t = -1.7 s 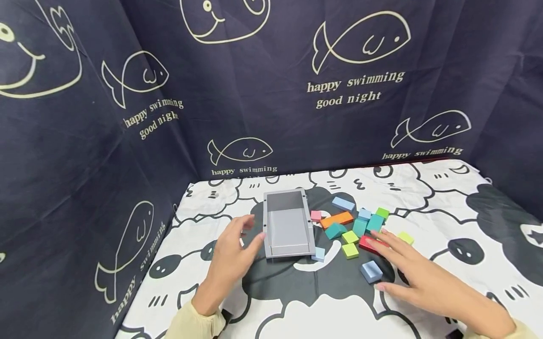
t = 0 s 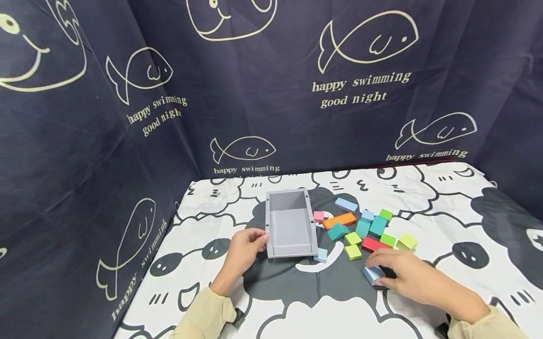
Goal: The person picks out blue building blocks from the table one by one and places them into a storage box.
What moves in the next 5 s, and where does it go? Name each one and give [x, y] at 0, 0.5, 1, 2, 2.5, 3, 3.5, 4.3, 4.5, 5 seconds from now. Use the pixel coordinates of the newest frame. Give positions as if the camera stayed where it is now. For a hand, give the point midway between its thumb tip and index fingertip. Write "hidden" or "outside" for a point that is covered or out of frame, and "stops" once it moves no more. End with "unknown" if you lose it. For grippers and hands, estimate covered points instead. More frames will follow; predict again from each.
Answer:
light blue cube block: [373, 274] [369, 270] [329, 224] [279, 219] [277, 218] [276, 216] [280, 220] stops
right hand: [377, 277] [372, 272] [331, 227] [283, 220] [283, 221] [281, 218] [293, 212] [334, 243] [332, 250] [325, 255]

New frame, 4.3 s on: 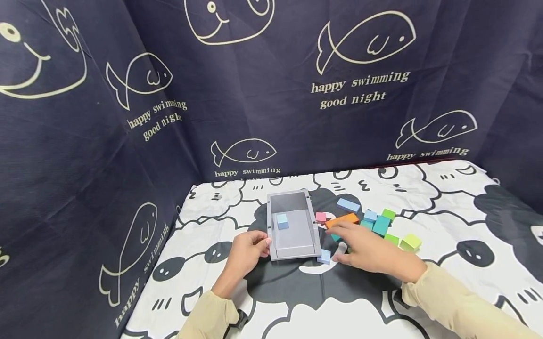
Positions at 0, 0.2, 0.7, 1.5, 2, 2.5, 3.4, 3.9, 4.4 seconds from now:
light blue square block: [324, 256] [324, 256] [324, 256] [324, 256] [327, 256] [337, 234] [289, 218] stops
right hand: [336, 244] [334, 251] [328, 257] [327, 258] [330, 258] [340, 235] [299, 218] stops

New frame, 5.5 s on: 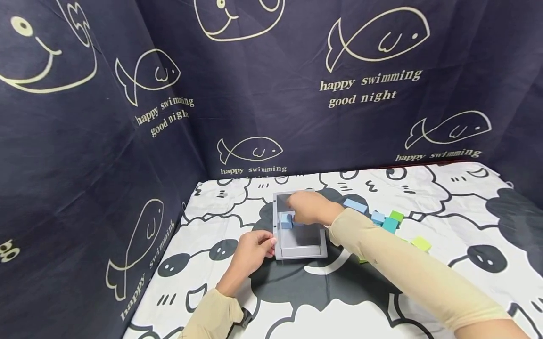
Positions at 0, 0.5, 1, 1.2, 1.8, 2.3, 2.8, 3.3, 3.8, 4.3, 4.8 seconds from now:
light blue square block: [378, 218] [378, 218] [378, 218] [378, 218] [378, 218] [376, 214] [375, 213] [375, 213] [361, 200] [315, 198] [290, 223]
right hand: [299, 216] [298, 212] [324, 206] [342, 201] [372, 207] [381, 215] [381, 215] [381, 215] [366, 201] [320, 200] [292, 226]

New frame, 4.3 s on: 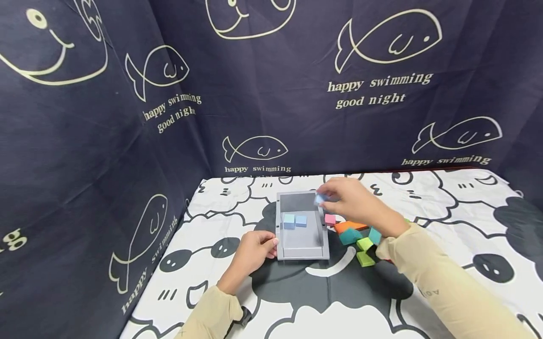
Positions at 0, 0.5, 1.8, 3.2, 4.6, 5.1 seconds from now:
light blue square block: [320, 199] [294, 223] [289, 239] stops
right hand: [325, 201] [295, 227] [293, 242] [329, 194] [362, 207] [359, 204]

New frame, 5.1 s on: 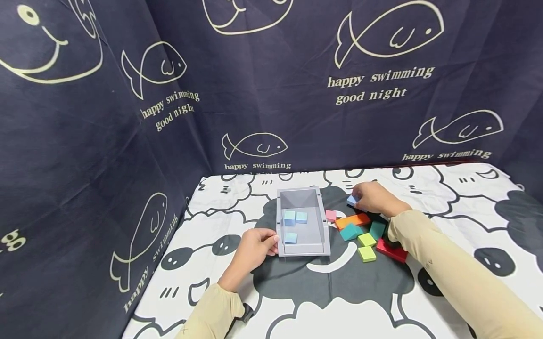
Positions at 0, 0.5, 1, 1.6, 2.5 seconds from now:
long light blue block: [356, 202] [329, 192] [305, 210] [305, 234] [305, 238]
right hand: [360, 200] [333, 192] [306, 211] [310, 233] [314, 236]

